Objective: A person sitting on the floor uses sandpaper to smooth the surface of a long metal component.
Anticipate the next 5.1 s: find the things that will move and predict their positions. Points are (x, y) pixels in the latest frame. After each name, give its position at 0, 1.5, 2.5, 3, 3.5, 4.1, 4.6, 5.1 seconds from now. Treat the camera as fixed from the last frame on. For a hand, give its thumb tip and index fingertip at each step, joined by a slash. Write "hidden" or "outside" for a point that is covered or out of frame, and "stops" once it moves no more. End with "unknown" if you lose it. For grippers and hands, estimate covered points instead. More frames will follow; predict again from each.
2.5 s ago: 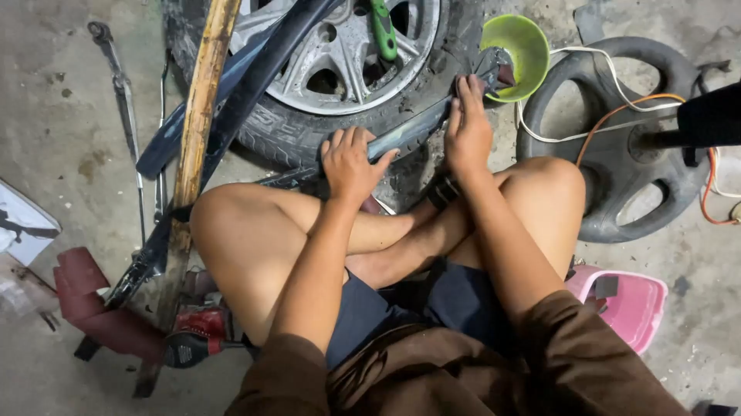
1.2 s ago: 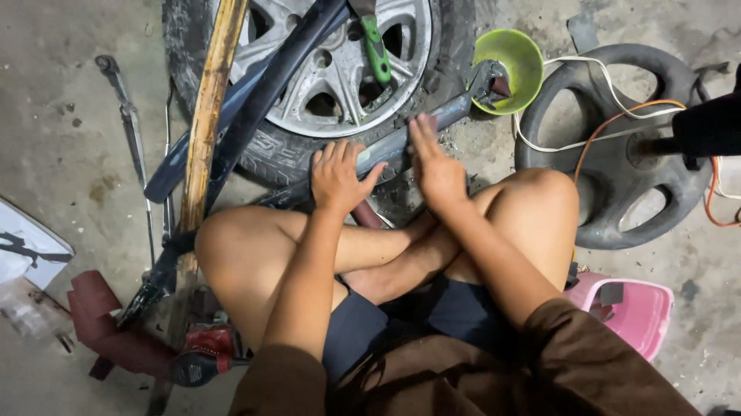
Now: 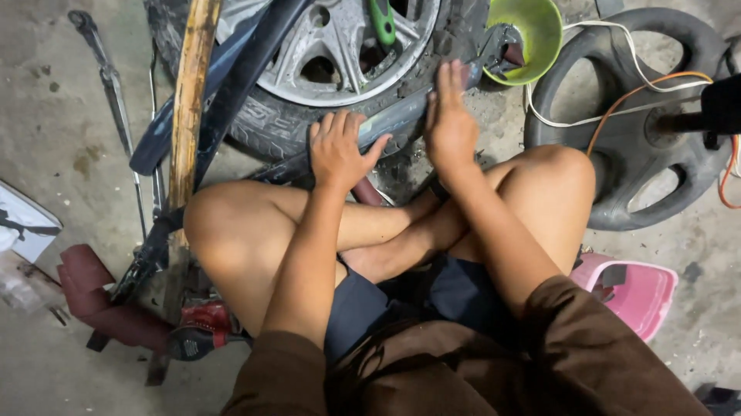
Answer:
small folded maroon sandpaper: (459, 74) (419, 105) (470, 70) (459, 74) (460, 72) (482, 66) (479, 70) (477, 63)
right hand: (434, 99)/(449, 65) (407, 137)/(405, 103) (446, 93)/(465, 62) (434, 103)/(455, 68) (431, 94)/(458, 61) (467, 79)/(488, 54) (470, 74)/(483, 60) (465, 71)/(482, 54)

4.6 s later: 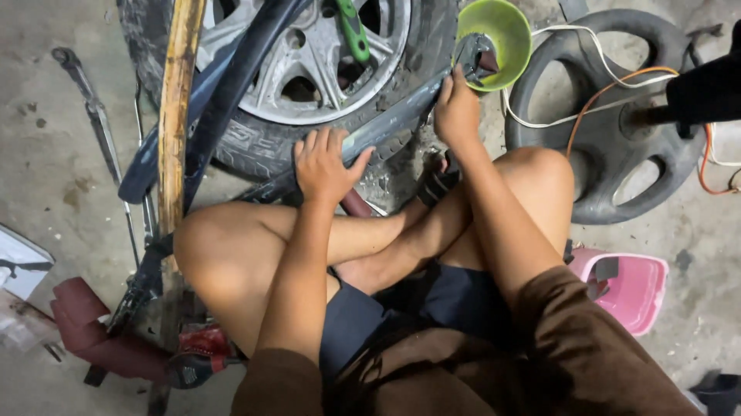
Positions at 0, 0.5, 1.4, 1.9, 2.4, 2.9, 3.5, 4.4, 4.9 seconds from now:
small folded maroon sandpaper: (455, 77) (452, 72) (452, 73) (456, 70) (449, 81) (482, 69) (479, 102) (463, 96) (463, 95)
left hand: (369, 146)/(343, 135) (369, 148)/(345, 136) (371, 145)/(346, 133) (371, 143)/(346, 131) (369, 145)/(346, 134) (370, 142)/(348, 129) (379, 146)/(348, 128) (384, 150)/(351, 134) (380, 148)/(359, 122)
right hand: (447, 82)/(457, 68) (441, 80)/(456, 62) (438, 86)/(456, 63) (447, 76)/(458, 63) (434, 95)/(455, 73) (500, 65)/(491, 56) (483, 96)/(487, 102) (457, 101)/(469, 82) (453, 95)/(460, 87)

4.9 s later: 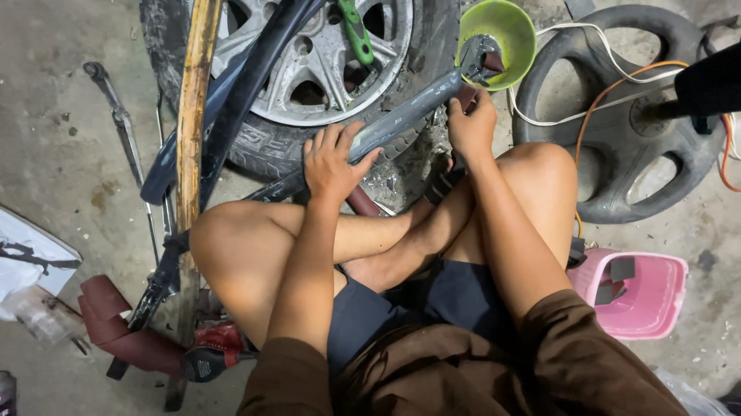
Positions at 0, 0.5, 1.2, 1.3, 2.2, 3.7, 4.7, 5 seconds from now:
long gray-blue metal component: (365, 141) (367, 135) (349, 107) (346, 109) (342, 122) stops
small folded maroon sandpaper: (467, 97) (466, 92) (467, 75) (461, 73) (405, 87) (366, 116) (404, 86) (420, 75)
left hand: (382, 150)/(361, 126) (354, 161)/(357, 132) (339, 127)/(337, 103) (338, 128)/(336, 105) (340, 133)/(329, 112) (346, 137)/(331, 114) (353, 140)/(331, 112) (352, 141)/(332, 111)
right hand: (457, 97)/(464, 90) (458, 101)/(470, 80) (462, 82)/(471, 55) (456, 79)/(463, 52) (404, 120)/(388, 87) (370, 144)/(353, 115) (401, 115)/(391, 81) (415, 101)/(405, 68)

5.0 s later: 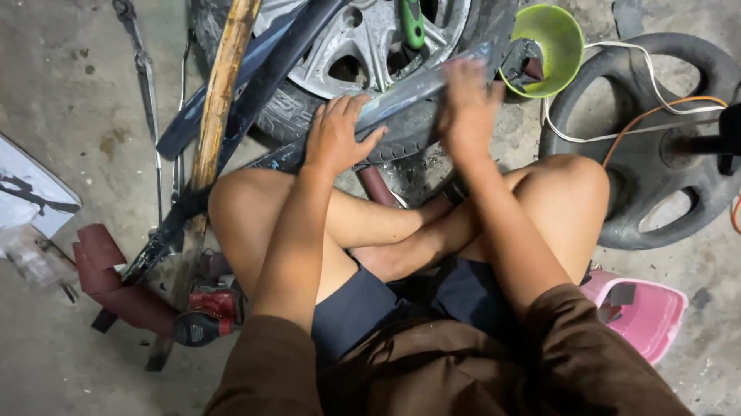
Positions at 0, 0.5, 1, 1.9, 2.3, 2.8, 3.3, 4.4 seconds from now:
long gray-blue metal component: (373, 112) (373, 111) (385, 118) stops
small folded maroon sandpaper: (463, 72) (407, 110) (468, 89) (454, 89) (423, 111) (455, 94) (472, 86) (422, 102)
left hand: (381, 130)/(366, 95) (381, 128)/(364, 95) (398, 134)/(384, 103) (398, 148)/(382, 101) stops
right hand: (451, 98)/(450, 61) (407, 142)/(401, 106) (450, 116)/(461, 82) (437, 122)/(441, 82) (430, 145)/(415, 105) (437, 127)/(449, 88) (457, 122)/(466, 79) (418, 145)/(418, 102)

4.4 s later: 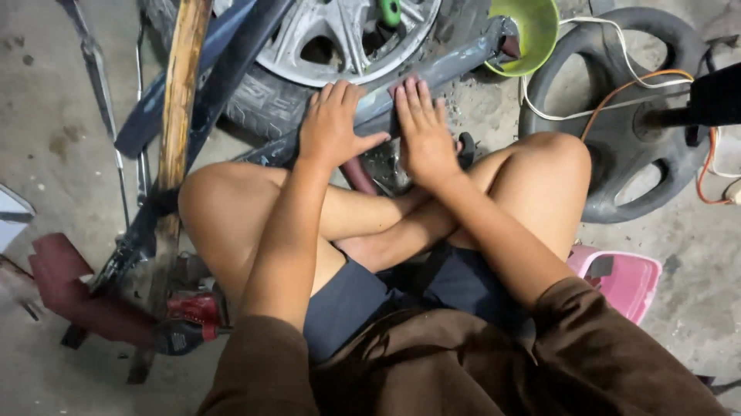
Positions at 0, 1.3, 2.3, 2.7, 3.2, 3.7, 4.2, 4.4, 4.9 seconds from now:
small folded maroon sandpaper: (405, 89) (451, 53) (453, 50) (473, 50) (426, 77) (462, 51) (447, 78) (474, 53) (438, 86)
left hand: (381, 134)/(361, 91) (379, 135)/(358, 95) (384, 145)/(360, 100) (382, 134)/(360, 94) (369, 137)/(357, 92) (382, 142)/(355, 96) (378, 143)/(358, 96) (380, 136)/(358, 92) (371, 145)/(359, 104)
right hand: (402, 134)/(401, 89) (406, 89)/(448, 48) (406, 86)/(451, 46) (419, 67)/(473, 43) (376, 116)/(426, 77) (410, 72)/(460, 45) (385, 97)/(443, 71) (424, 64)/(477, 45) (388, 106)/(439, 82)

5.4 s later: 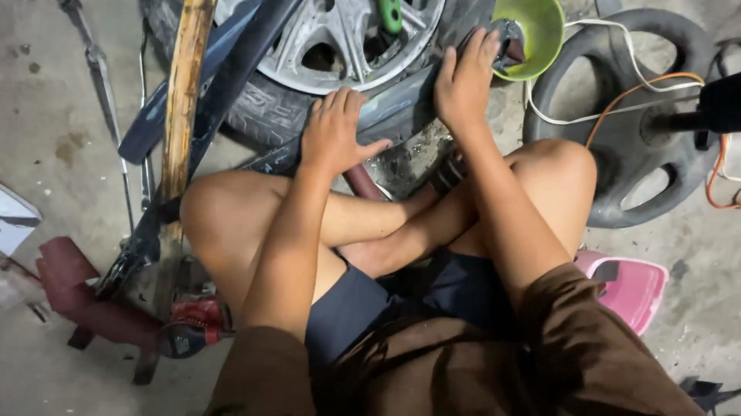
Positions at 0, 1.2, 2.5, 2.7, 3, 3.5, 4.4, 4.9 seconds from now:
long gray-blue metal component: (372, 112) (386, 140) (505, 234) (513, 210) (484, 188) (466, 145) (458, 68) (456, 77)
small folded maroon sandpaper: (480, 42) (470, 222) (717, 406) outside outside (575, 51) outside (509, 35)
left hand: (386, 140)/(362, 96) (383, 153)/(374, 137) (487, 267)/(525, 197) (493, 236)/(527, 191) (475, 218)/(490, 163) (468, 166)/(461, 122) (467, 81)/(470, 41) (466, 91)/(470, 51)
right hand: (450, 53)/(482, 31) (474, 229)/(476, 199) outside/(732, 393) outside outside (615, 24)/(591, 53) outside (499, 32)/(514, 25)

